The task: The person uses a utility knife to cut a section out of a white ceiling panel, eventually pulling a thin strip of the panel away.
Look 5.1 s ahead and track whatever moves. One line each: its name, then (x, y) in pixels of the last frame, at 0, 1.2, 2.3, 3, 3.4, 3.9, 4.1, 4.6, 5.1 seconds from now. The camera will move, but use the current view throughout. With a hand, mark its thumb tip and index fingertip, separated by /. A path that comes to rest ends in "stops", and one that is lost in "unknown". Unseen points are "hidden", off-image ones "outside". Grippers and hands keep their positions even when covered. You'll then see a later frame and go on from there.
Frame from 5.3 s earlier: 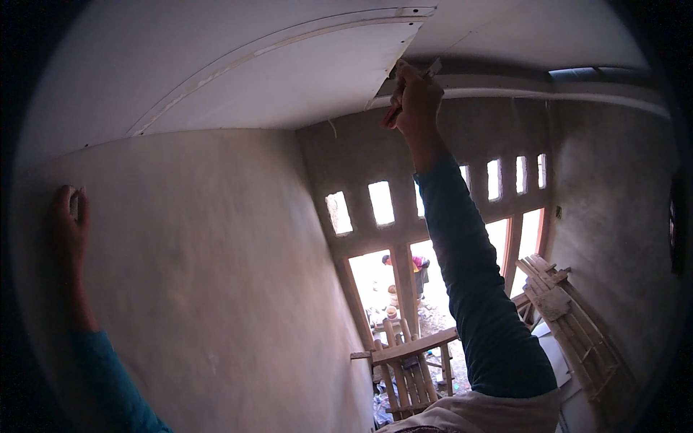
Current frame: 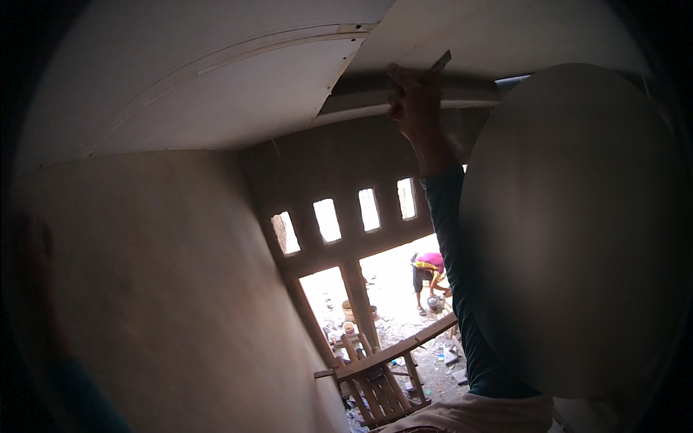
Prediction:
red utility knife: (422, 78) (381, 51) (359, 72) (295, 59) (250, 171) (250, 254) (246, 271) (317, 293) (409, 354)
long thin panel strip: (222, 55) (222, 55) (209, 55) (193, 64) (218, 72) (177, 163) (171, 178) (251, 307) hidden
right hand: (393, 67)/(393, 70) (362, 26)/(348, 33) (325, 58)/(336, 60) (293, 61)/(305, 49) (249, 162)/(264, 150) (248, 245)/(256, 231) (249, 260)/(253, 249) (321, 289)/(320, 286) (412, 358)/(413, 353)

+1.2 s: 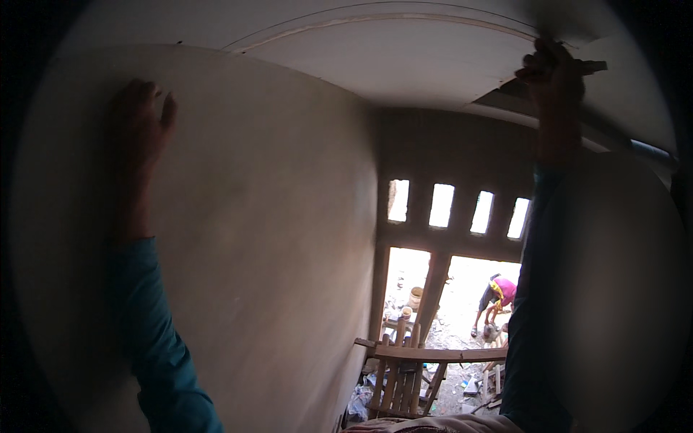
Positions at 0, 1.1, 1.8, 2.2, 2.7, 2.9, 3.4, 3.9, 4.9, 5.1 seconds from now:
red utility knife: (563, 70) (546, 82) (494, 44) (420, 127) (384, 203) (372, 217) (418, 267) (454, 364) (479, 401) (480, 400)
long thin panel strip: (374, 11) (396, 6) (381, 8) (401, 25) (335, 93) (324, 105) (351, 252) hidden hidden hidden
left hand: (168, 93)/(154, 92) (157, 95)/(143, 93) (159, 97)/(148, 94) (158, 99)/(144, 96) (164, 97)/(151, 95) (165, 96)/(152, 97) (169, 96)/(156, 94) (170, 99)/(155, 94) (313, 12)/(322, 12) (310, 14)/(314, 10)
right hand: (551, 39)/(537, 40) (520, 55)/(529, 61) (491, 45)/(504, 39) (422, 119)/(440, 114) (386, 194)/(399, 185) (380, 208)/(388, 200) (424, 265)/(424, 262) (455, 370)/(458, 366) (477, 401)/(479, 401) (477, 401)/(478, 400)

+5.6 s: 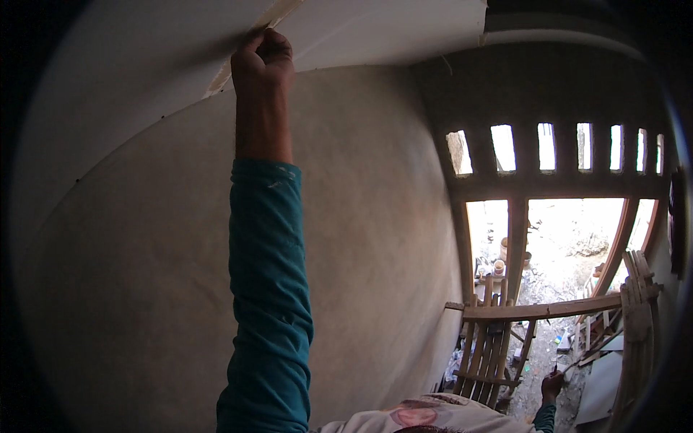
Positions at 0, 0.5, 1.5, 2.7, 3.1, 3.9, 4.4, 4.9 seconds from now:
red utility knife: (554, 373) (550, 372) (545, 373) (548, 383) (549, 369) (327, 31) (294, 26) (316, 46)
short thin panel strip: (225, 71) (224, 72) (205, 108) (213, 89) hidden hidden hidden hidden
left hand: (256, 34)/(252, 29) (237, 65)/(236, 68) (202, 122)/(197, 129) (223, 85)/(218, 91) (246, 152)/(237, 161) (151, 172)/(144, 184) stops
right hand: (552, 375)/(554, 374) (548, 373)/(550, 373) (543, 375)/(545, 375) (541, 378)/(543, 381) (545, 366)/(546, 368) (288, 50)/(292, 51) (260, 34)/(259, 37) (312, 19)/(301, 22)

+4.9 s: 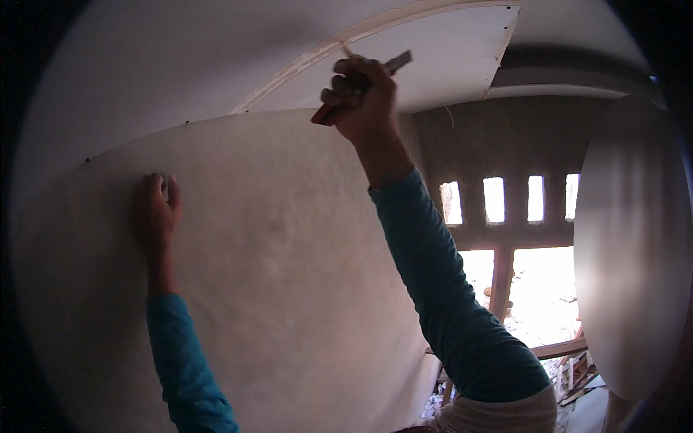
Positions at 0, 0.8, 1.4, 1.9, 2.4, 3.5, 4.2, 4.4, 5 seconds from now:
red utility knife: (363, 87) (537, 129) (417, 34) (397, 32) (484, 32) (542, 35) (548, 23) (539, 31) (536, 10)
right hand: (364, 60)/(354, 61) (574, 105)/(554, 83) (404, 27)/(411, 19) (395, 31)/(404, 21) (473, 19)/(483, 24) (518, 6)/(517, 5) (516, 1)/(513, 0) (510, 5)/(508, 4) (503, 2)/(504, 13)

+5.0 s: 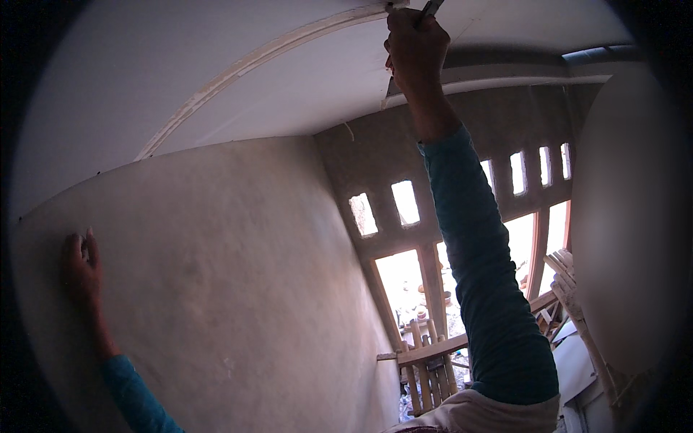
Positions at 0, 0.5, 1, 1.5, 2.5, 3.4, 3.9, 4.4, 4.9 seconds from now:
red utility knife: (423, 16) (396, 35) (407, 20) (411, 18) (273, 67) (281, 101) (281, 91) (281, 80) (282, 68)
left hand: (86, 232)/(82, 246) (86, 230)/(81, 244) (84, 233)/(79, 244) (88, 233)/(82, 247) (87, 230)/(83, 248) (109, 229)/(103, 237) (119, 226)/(114, 233) (126, 223)/(121, 229) (84, 241)/(80, 262)
right hand: (389, 14)/(389, 26) (373, 48)/(378, 50) (369, 23)/(368, 23) (374, 16)/(370, 18) (241, 77)/(242, 85) (267, 81)/(257, 79) unknown

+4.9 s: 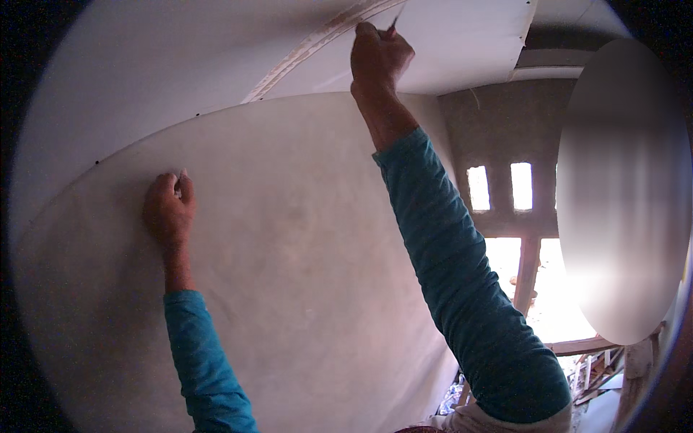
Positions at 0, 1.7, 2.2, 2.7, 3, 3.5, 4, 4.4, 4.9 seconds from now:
red utility knife: (390, 31) hidden outside outside outside outside outside outside outside
right hand: (361, 30)/(362, 43) (466, 240)/(473, 227) outside outside outside outside outside outside outside

